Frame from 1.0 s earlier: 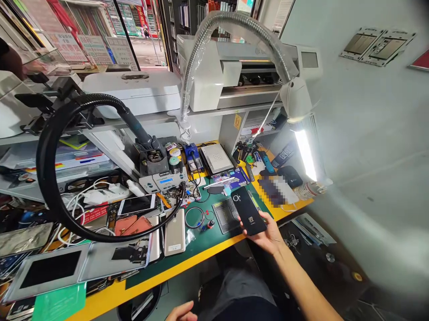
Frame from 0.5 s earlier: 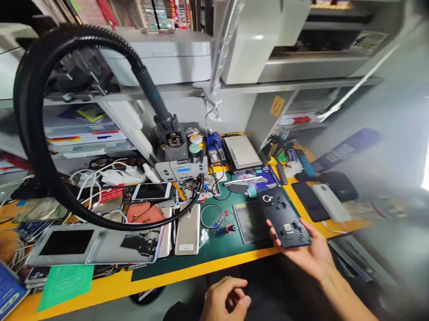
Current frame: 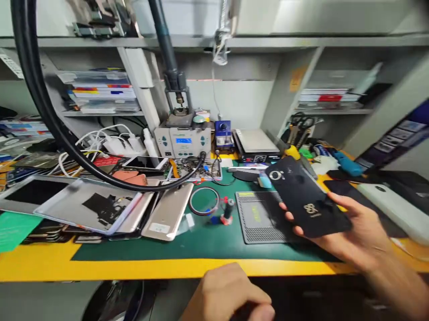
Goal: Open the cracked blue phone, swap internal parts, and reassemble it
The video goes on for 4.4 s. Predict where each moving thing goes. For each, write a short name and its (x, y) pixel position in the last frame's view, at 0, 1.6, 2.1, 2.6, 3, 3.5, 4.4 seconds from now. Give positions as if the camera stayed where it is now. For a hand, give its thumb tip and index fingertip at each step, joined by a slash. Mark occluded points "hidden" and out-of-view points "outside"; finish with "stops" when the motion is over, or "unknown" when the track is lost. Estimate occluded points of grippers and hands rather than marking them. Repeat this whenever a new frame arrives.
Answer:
blue phone body: (307, 198) (135, 317) (188, 234) (212, 232) (235, 230) (253, 246) (271, 272)
cracked blue phone back cover: (307, 198) (135, 317) (188, 234) (212, 232) (235, 230) (253, 246) (274, 272)
small black tool with red base: (228, 211) (240, 169) (311, 154) (327, 165) (331, 170) (343, 171) (343, 171)
left hand: (275, 305)/(281, 308) outside/(146, 257) (165, 257)/(192, 211) unknown
right hand: (324, 195)/(293, 195) (238, 169)/(241, 170) (305, 152)/(305, 154) (325, 165)/(328, 165) (326, 168)/(332, 167) (329, 206)/(315, 188) (270, 253)/(253, 197)

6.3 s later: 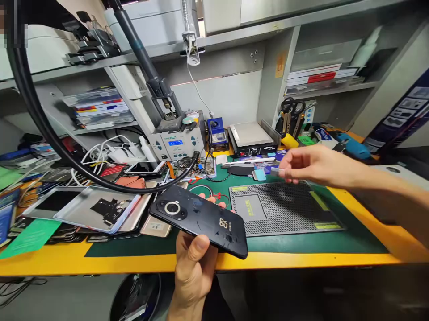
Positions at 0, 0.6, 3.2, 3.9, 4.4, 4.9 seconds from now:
blue phone body: (200, 221) (194, 233) (192, 248) (193, 249) (195, 250) (197, 243)
cracked blue phone back cover: (200, 219) (195, 230) (192, 245) (193, 246) (195, 247) (197, 240)
thin metal pry blade: hidden (227, 261) hidden hidden hidden (235, 264)
left hand: (201, 232)/(200, 202) (206, 258)/(194, 204) (223, 285)/(197, 213) (220, 294)/(194, 215) (222, 274)/(194, 220) (218, 252)/(198, 221)

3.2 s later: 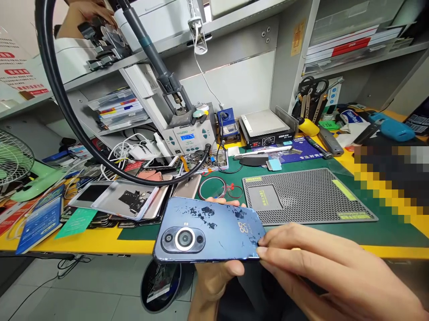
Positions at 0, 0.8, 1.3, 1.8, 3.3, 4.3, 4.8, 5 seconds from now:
blue phone body: (209, 232) (210, 233) (211, 235) (214, 228) (262, 205) (268, 179) (268, 178) (266, 175)
cracked blue phone back cover: (209, 229) (210, 230) (211, 232) (214, 226) (262, 202) (269, 177) (270, 176) (269, 173)
left hand: (241, 266)/(212, 201) (238, 274)/(209, 203) (239, 257)/(210, 207) (234, 238)/(213, 209) (270, 212)/(246, 188) (278, 188)/(270, 168) (284, 187)/(271, 166) (282, 183)/(269, 167)

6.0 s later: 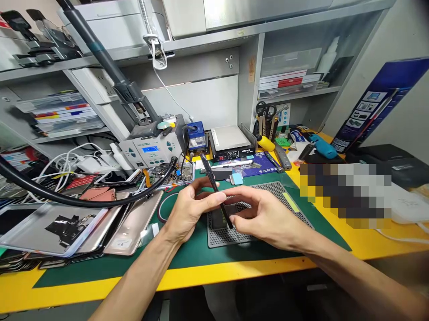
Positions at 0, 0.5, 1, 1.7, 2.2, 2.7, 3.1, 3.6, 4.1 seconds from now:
left hand: (224, 193)/(218, 180) (223, 192)/(219, 181) (223, 193)/(219, 183) (222, 188)/(220, 182) (224, 191)/(221, 184) (233, 207)/(219, 181) (233, 209)/(220, 186) (229, 205)/(220, 188) (227, 201)/(221, 188)
right hand: (235, 221)/(217, 194) (238, 226)/(216, 199) (239, 226)/(217, 209) (237, 219)/(222, 205) (239, 217)/(224, 218) (240, 214)/(232, 220) (241, 215)/(232, 219) (241, 215)/(231, 220) (238, 212)/(228, 209)

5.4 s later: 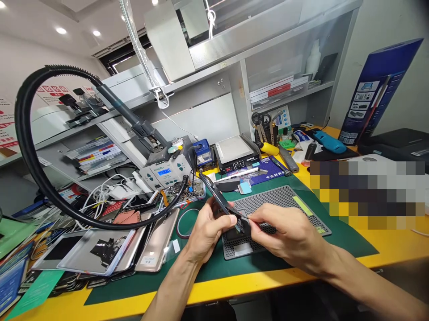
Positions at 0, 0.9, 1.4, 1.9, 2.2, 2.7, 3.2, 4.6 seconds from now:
blue phone body: (225, 208) (227, 213) (247, 189) (254, 207) (254, 207) (248, 202) stops
cracked blue phone back cover: (227, 205) (228, 211) (247, 187) (256, 207) (256, 207) (250, 202) stops
left hand: (235, 216)/(230, 203) (215, 212)/(234, 204) (211, 172)/(242, 212) (262, 192)/(243, 168) (257, 191)/(243, 169) (251, 186)/(241, 170) (248, 185)/(238, 169) (256, 197)/(246, 179)
right hand: (254, 221)/(252, 227) (252, 235)/(243, 224) (252, 176)/(258, 187) (244, 174)/(249, 179) (251, 186)/(259, 190) (246, 195)/(244, 194) (250, 202)/(259, 210) (258, 217)/(255, 223)

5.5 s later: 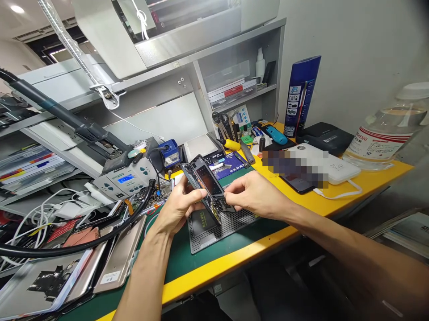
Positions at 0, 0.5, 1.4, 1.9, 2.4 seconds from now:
blue phone body: (201, 196) (194, 201) (189, 226) (188, 227) (185, 226)
cracked blue phone back cover: (212, 183) (220, 183) (222, 206) (228, 209) (231, 210)
left hand: (208, 190)/(204, 173) (187, 195)/(200, 174) (169, 211)/(190, 199) (165, 208)/(196, 202) (167, 200)/(197, 199)
right hand: (220, 197)/(233, 205) (235, 187)/(243, 196) (236, 206)/(241, 211) (240, 205)/(247, 209) (246, 207)/(250, 209)

